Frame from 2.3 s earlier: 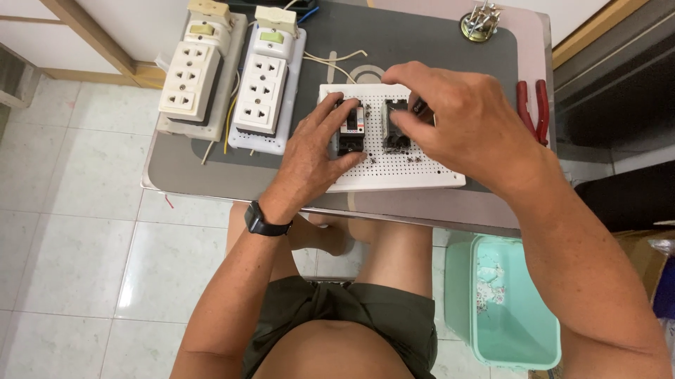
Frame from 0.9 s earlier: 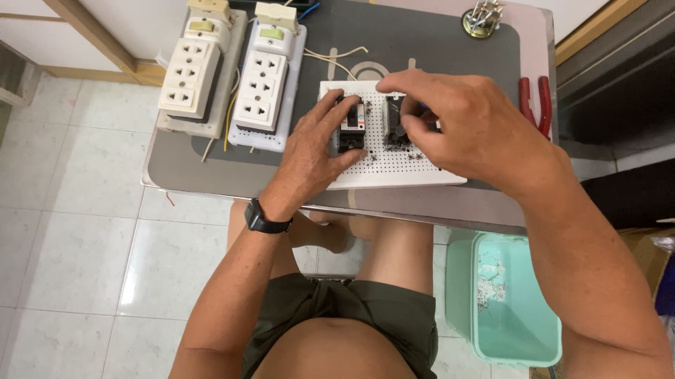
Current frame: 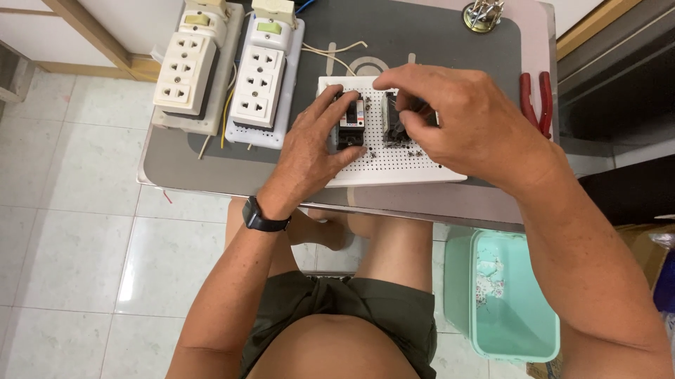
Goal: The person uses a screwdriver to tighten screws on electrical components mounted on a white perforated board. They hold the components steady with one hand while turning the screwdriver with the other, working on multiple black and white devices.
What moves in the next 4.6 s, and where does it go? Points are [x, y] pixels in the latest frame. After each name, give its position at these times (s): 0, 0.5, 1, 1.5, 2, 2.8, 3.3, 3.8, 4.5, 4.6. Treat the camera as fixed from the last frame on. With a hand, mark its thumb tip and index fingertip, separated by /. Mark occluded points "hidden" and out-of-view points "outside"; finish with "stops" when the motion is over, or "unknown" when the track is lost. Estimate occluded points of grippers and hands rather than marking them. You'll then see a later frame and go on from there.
black precision screwdriver with blue cap: [409, 116] [417, 100] [412, 109] [410, 106] [418, 101] [409, 105] [414, 107] [403, 128] stops
right hand: [412, 107]/[381, 85] [407, 103]/[387, 77] [408, 109]/[378, 81] [409, 108]/[382, 80] [405, 104]/[385, 77] [406, 106]/[375, 74] [402, 100]/[391, 66] [381, 116]/[385, 87] [378, 113]/[388, 88] [381, 111]/[390, 96]

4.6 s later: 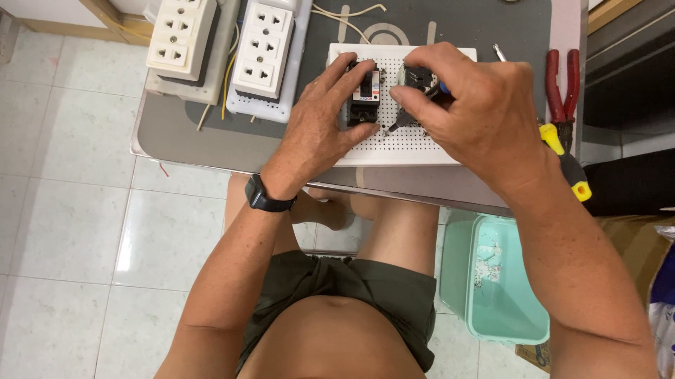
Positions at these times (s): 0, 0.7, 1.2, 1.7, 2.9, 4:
black precision screwdriver with blue cap: [425, 101] [412, 92] [406, 105] [415, 95] [417, 100] [480, 85]
right hand: [400, 84]/[412, 67] [396, 82]/[387, 61] [411, 92]/[369, 65] [393, 86]/[395, 58] [417, 93]/[396, 45] [486, 78]/[478, 23]

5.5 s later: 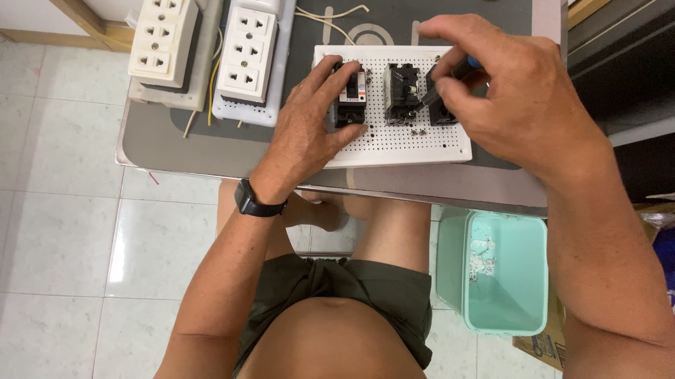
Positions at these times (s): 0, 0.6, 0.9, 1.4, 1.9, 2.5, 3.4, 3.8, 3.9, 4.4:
black precision screwdriver with blue cap: [445, 82] [447, 80] [446, 78] [434, 76] hidden hidden [444, 72] [438, 76] [432, 84] [438, 69]
right hand: [451, 75]/[427, 30] [438, 71]/[431, 23] [439, 72]/[425, 27] [434, 71]/[432, 62] [428, 80]/[425, 65] [431, 76]/[427, 67] [433, 77]/[449, 82] [435, 85]/[418, 66] [433, 88]/[408, 79] [424, 75]/[416, 66]

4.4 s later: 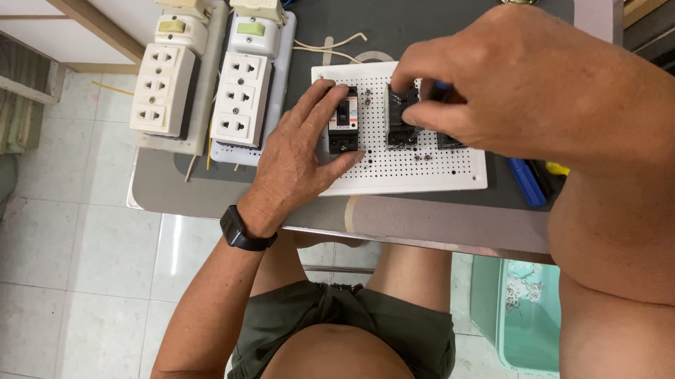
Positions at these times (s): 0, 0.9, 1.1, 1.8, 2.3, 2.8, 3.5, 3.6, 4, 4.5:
black precision screwdriver with blue cap: [435, 97] [435, 106] [440, 92] [425, 103] [430, 116] [436, 99] [446, 96] [446, 96] [435, 109] [436, 102]
right hand: [419, 104]/[411, 94] [443, 109]/[408, 102] [423, 97]/[449, 96] [414, 109]/[420, 111] [428, 119]/[400, 113] [421, 107]/[420, 94] [425, 106]/[465, 96] [435, 105]/[448, 94] [436, 120]/[437, 101] [422, 111]/[415, 102]

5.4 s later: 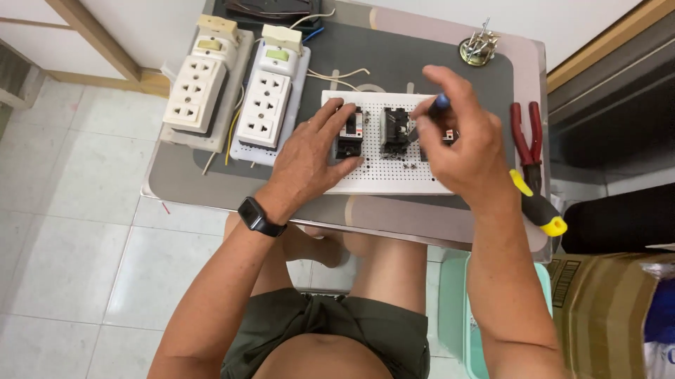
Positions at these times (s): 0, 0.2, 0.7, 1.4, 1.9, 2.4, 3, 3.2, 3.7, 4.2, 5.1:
right hand: [422, 118]/[428, 74] [419, 109]/[435, 70] [426, 107]/[425, 86] [420, 110]/[404, 79] [422, 116]/[404, 81] [422, 104]/[419, 76] [432, 125]/[415, 65] [423, 106]/[427, 79] [434, 108]/[428, 96] [420, 108]/[401, 93] [420, 106]/[405, 88]

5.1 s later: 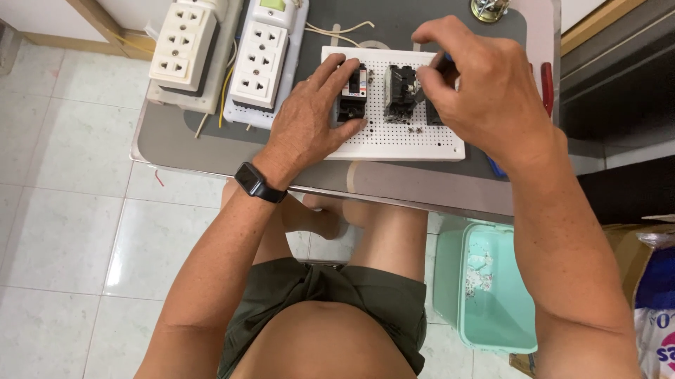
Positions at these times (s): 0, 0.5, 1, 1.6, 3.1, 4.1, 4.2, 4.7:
right hand: [432, 63]/[418, 42] [429, 76]/[415, 35] [427, 70]/[408, 37] [434, 68]/[407, 39] [427, 58]/[425, 38] [421, 64]/[415, 47] [423, 59]/[411, 48] [415, 70]/[396, 51]

